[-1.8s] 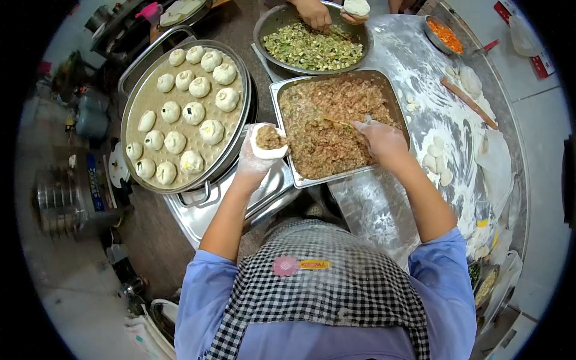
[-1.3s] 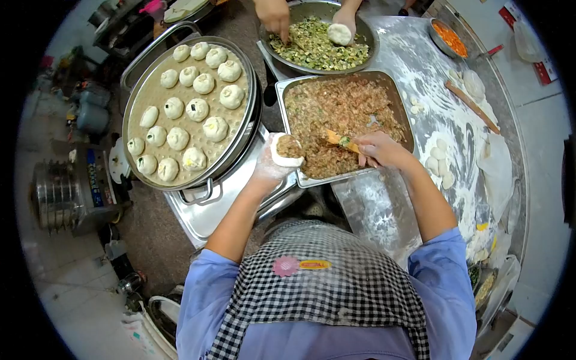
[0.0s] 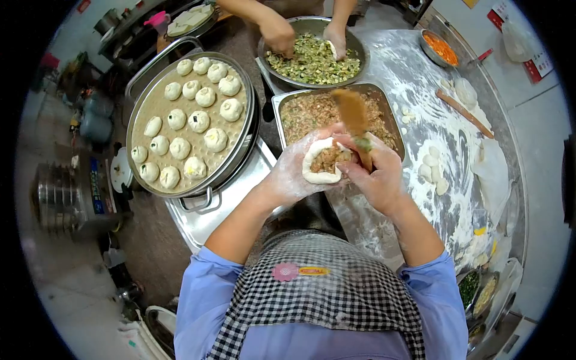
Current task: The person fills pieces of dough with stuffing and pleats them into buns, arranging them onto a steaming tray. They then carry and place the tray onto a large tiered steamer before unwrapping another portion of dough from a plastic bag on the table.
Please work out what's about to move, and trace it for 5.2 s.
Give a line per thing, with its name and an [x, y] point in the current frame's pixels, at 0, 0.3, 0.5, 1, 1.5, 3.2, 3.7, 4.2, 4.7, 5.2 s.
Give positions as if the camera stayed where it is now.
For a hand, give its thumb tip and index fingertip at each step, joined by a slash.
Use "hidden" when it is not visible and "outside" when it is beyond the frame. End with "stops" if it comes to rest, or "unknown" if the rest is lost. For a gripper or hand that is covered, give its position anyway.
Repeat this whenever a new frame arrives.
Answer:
wooden filling spatula: [358, 133] [354, 138] [344, 154] [370, 132] [376, 126] [183, 118] [237, 151] [400, 233] [430, 285] [422, 264]
white dough bun with meat filling: [324, 161] [319, 154] [320, 152] [300, 147] [307, 160] [131, 128] [137, 134] stops
white dough bun with meat filling: hidden hidden hidden hidden hidden hidden hidden [447, 186] [461, 201] [435, 217]
left hand: [343, 186]/[343, 140] [340, 189]/[335, 138] [342, 188]/[340, 138] [315, 162]/[314, 134] [318, 177]/[321, 143] [127, 126]/[128, 122] [131, 137]/[132, 137] [397, 142]/[402, 131] [447, 199]/[448, 195] [400, 232]/[408, 226]
right hand: [345, 170]/[337, 139] [382, 168]/[365, 139] [377, 172]/[360, 156] [409, 150]/[391, 126] [344, 162]/[339, 149] [184, 133]/[188, 129] [241, 163]/[245, 161] [396, 249]/[394, 244] [425, 294]/[421, 290] [423, 276]/[418, 274]

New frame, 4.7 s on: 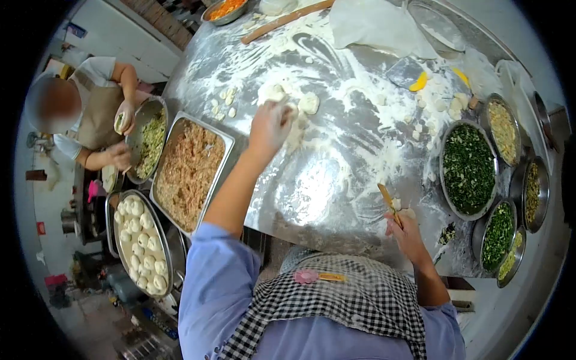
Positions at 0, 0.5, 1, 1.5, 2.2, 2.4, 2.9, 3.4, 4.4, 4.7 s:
wooden filling spatula: [390, 204] [345, 198] [350, 193] [287, 170] [206, 176] [201, 182] [184, 194] [151, 185] [366, 248] [384, 254]
white dough bun with meat filling: [289, 112] [291, 154] [292, 187] [263, 199] [152, 226] [150, 224] [154, 225] [130, 204] [331, 236] [356, 254]
left hand: [290, 122]/[289, 117] [300, 188]/[302, 175] [303, 174]/[292, 153] [264, 191]/[259, 194] [160, 221]/[159, 212] [164, 219]/[159, 210] [172, 219]/[164, 212] [151, 192]/[141, 182] [336, 241]/[365, 200] [359, 264]/[394, 224]
right hand: [391, 221]/[386, 218] [356, 210]/[354, 210] [359, 212]/[355, 207] [293, 193]/[295, 193] [209, 173]/[209, 171] [203, 179]/[201, 176] [185, 194]/[188, 191] [166, 189]/[150, 183] [367, 286]/[376, 266] [376, 291]/[388, 276]

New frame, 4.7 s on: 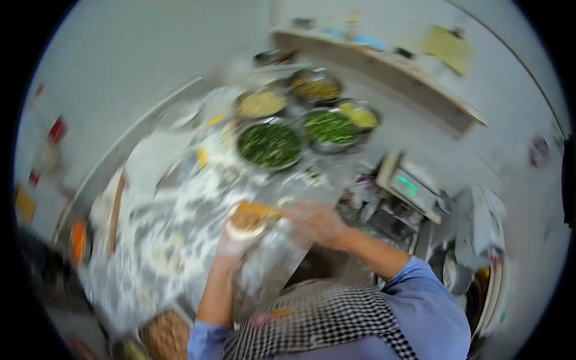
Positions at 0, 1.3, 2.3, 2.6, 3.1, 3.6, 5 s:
wooden filling spatula: [263, 211] outside outside [160, 355] outside outside outside
white dough bun with meat filling: [246, 223] outside outside outside outside outside hidden
left hand: [265, 229]/[249, 202] outside outside outside outside outside unknown
right hand: [296, 224]/[278, 211] outside outside [169, 352]/[170, 358] outside outside outside

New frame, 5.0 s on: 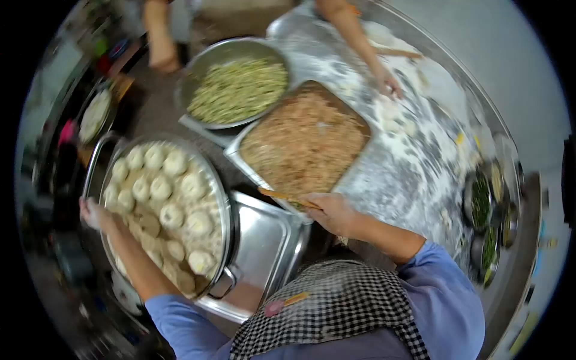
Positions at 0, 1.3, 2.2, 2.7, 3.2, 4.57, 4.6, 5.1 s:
wooden filling spatula: [288, 198] [441, 200] [437, 204] [441, 192] [449, 193] [423, 179] [420, 180] [368, 154]
white dough bun with meat filling: hidden [400, 188] [412, 192] [399, 192] [417, 192] [398, 191] [398, 192] [378, 198]
left hand: [87, 188]/[84, 184] [400, 197]/[399, 181] [412, 200]/[400, 183] [394, 190]/[382, 186] [443, 206]/[441, 195] [394, 187]/[384, 185] [394, 188]/[385, 186] [386, 191]/[380, 180]
right hand: [304, 212]/[298, 204] [444, 211]/[441, 215] [440, 214]/[437, 219] [446, 205]/[443, 207] [449, 209]/[449, 205] [426, 195]/[422, 195] [423, 195]/[419, 195] [389, 172]/[384, 172]

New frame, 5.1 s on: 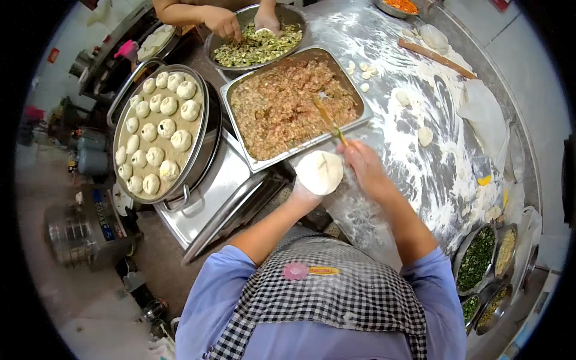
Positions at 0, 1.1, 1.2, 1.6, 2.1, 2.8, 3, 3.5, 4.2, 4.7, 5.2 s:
wooden filling spatula: [330, 123] [331, 121] [334, 120] [321, 129] [299, 114] [311, 100] [296, 106] [346, 76] [290, 111] [291, 132] [307, 105]
white dough bun with meat filling: [320, 172] [252, 121] [252, 121] [246, 131] [256, 114] [256, 96] [257, 97] [245, 93] [255, 107] [261, 117] [264, 115]
left hand: [336, 171]/[334, 156] [255, 114]/[254, 111] [256, 112]/[256, 110] [253, 120]/[254, 120] [261, 106]/[256, 92] [266, 108]/[254, 77] [264, 111]/[256, 72] [244, 103]/[244, 70] [254, 120]/[249, 85] [258, 119]/[250, 95] [258, 124]/[256, 93]
right hand: [348, 151]/[346, 152] [335, 112]/[326, 110] [340, 112]/[329, 108] [323, 118]/[316, 117] [294, 110]/[286, 105] [325, 91]/[298, 81] [314, 102]/[288, 91] [308, 100]/[302, 93] [302, 104]/[274, 90] [288, 129]/[277, 120] [317, 114]/[300, 98]

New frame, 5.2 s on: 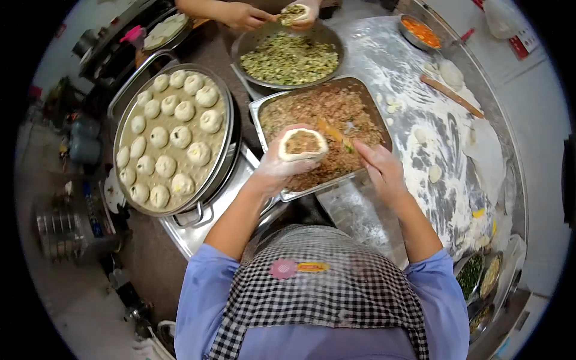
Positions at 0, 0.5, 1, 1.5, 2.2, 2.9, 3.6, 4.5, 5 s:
wooden filling spatula: [340, 138] [352, 139] [308, 159] [261, 156] [321, 136] stops
white dough bun with meat filling: [302, 145] [307, 158] [309, 181] [262, 196] [125, 134] stops
left hand: [314, 167]/[309, 129] [316, 178]/[318, 155] [304, 203]/[308, 160] [219, 199]/[231, 182] [112, 134]/[115, 131] [107, 184]/[106, 180] [116, 158]/[116, 151] [114, 142]/[116, 140] [127, 156]/[127, 152]
right hand: [366, 160]/[354, 144] [345, 183]/[342, 167] [312, 191]/[309, 177] [252, 187]/[245, 175] [280, 191]/[287, 170] [225, 273]/[223, 261] [121, 156]/[120, 147] [132, 145]/[128, 136] [132, 144]/[134, 139]

